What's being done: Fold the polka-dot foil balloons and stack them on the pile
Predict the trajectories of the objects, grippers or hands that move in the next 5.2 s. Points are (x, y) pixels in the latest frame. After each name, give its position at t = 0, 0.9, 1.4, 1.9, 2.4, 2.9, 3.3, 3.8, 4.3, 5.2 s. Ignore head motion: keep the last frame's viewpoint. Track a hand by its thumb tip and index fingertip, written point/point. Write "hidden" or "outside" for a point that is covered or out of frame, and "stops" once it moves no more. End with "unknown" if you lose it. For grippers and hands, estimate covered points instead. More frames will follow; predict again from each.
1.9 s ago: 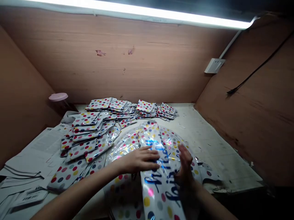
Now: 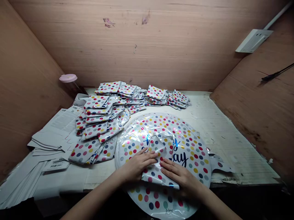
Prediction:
polka-dot foil birthday balloon: (158, 165) (155, 144) (98, 101) (101, 102) stops
polka-dot foil birthday balloon: (179, 156) (179, 156) (179, 156) (179, 156) (163, 154) (163, 154) (159, 139) (161, 138) (160, 135) (159, 122)
left hand: (148, 174)/(158, 167) (153, 144)/(148, 142) (94, 96)/(90, 93) (121, 115)/(118, 106) (159, 197)/(161, 186) (156, 195)/(164, 189) (159, 219)/(162, 208) (146, 162)/(150, 144) (125, 141)/(132, 138) (165, 131)/(164, 121)
right hand: (172, 190)/(161, 171) (152, 150)/(151, 136) (173, 196)/(162, 182) (175, 212)/(171, 212) (175, 189)/(175, 188) (176, 186)/(181, 184) (161, 125)/(163, 128) (178, 154)/(170, 144) (197, 142)/(191, 142) (182, 120)/(185, 119)

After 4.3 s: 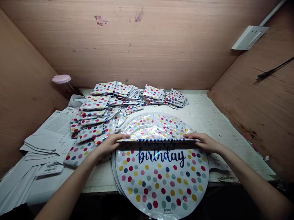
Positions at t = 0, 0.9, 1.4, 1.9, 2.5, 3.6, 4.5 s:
polka-dot foil birthday balloon: (157, 134) (157, 122) (165, 105) (179, 145) (158, 141) (150, 144) (151, 154)
left hand: (121, 142)/(128, 139) (161, 131)/(161, 120) (155, 100)/(155, 101) (168, 131)/(175, 130) (144, 147)/(146, 142) (144, 152)/(146, 149) (139, 163)/(145, 163)
right hand: (194, 141)/(188, 141) (180, 119)/(183, 118) (175, 133)/(174, 126) (183, 139)/(208, 130) (168, 142)/(166, 147) (155, 165)/(148, 153) (162, 169)/(156, 164)

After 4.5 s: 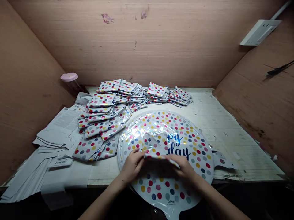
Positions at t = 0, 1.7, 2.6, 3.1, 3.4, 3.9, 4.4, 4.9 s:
polka-dot foil birthday balloon: (156, 150) (148, 144) (101, 98) stops
polka-dot foil birthday balloon: (172, 156) (172, 156) (172, 156) (172, 156) (165, 152) (162, 146) (163, 132) (164, 129)
left hand: (144, 158)/(150, 158) (147, 146)/(145, 145) (128, 124)/(128, 115) (153, 197)/(162, 201) (152, 189)/(155, 195) (147, 185)/(149, 153) (154, 154)/(155, 139) (124, 139)/(134, 135)
right hand: (167, 165)/(161, 159) (152, 145)/(147, 133) unknown

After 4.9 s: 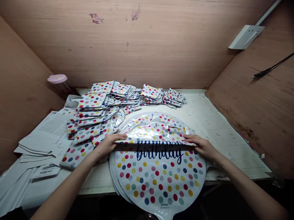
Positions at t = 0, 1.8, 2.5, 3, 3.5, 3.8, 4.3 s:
polka-dot foil birthday balloon: (156, 133) (166, 158) (152, 140) (151, 140) (149, 146) (149, 161) (149, 150)
left hand: (117, 143)/(127, 139) (155, 144)/(163, 143) (141, 147)/(139, 143) (140, 147)/(139, 143) (144, 161)/(149, 150) (139, 167)/(145, 165) (142, 150)/(136, 141)
right hand: (194, 146)/(185, 142) (168, 155)/(166, 144) (157, 138)/(158, 142) (141, 134)/(141, 124) (160, 165)/(153, 160) (164, 181)/(158, 176) (154, 141)/(155, 134)

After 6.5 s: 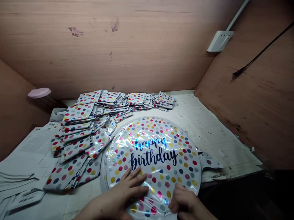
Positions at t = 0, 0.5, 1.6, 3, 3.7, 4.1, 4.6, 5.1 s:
polka-dot foil birthday balloon: (153, 162) (154, 161) (150, 152) (154, 139) (149, 126) (147, 124) (148, 103) (159, 159)
left hand: outside/(150, 188) (144, 215)/(146, 185) (157, 217)/outside (128, 160)/(132, 147) (118, 128)/(118, 126) (155, 136)/(155, 124) (148, 106)/(144, 106) (146, 157)/(156, 155)
right hand: (171, 213)/(169, 214) (166, 190)/(170, 190) (155, 140)/(157, 145) (181, 147)/(172, 142) (172, 119)/(171, 120) (167, 117)/(169, 116) (156, 133)/(153, 128) (165, 148)/(172, 141)

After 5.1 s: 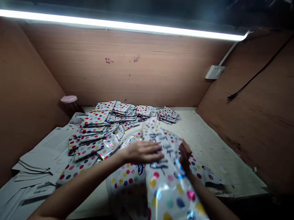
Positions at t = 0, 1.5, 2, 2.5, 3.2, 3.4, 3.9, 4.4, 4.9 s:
polka-dot foil birthday balloon: (163, 168) (149, 157) (151, 183) (154, 167) (149, 160) (148, 159) (124, 104) (125, 107) (125, 107)
polka-dot foil birthday balloon: (131, 174) (131, 174) (131, 174) (131, 174) (131, 174) (131, 174) (131, 174) (131, 174) (156, 163)
left hand: (154, 158)/(163, 157) (141, 162)/(143, 162) (137, 187)/(144, 187) (143, 162)/(141, 158) (143, 164)/(142, 163) (143, 166)/(142, 162) (116, 103)/(115, 102) (153, 188)/(155, 180) (144, 201)/(150, 192)
right hand: (170, 155)/(177, 146) (157, 176)/(150, 167) (164, 213)/(155, 197) (164, 158)/(166, 149) (147, 167)/(144, 153) (148, 165)/(145, 152) unknown

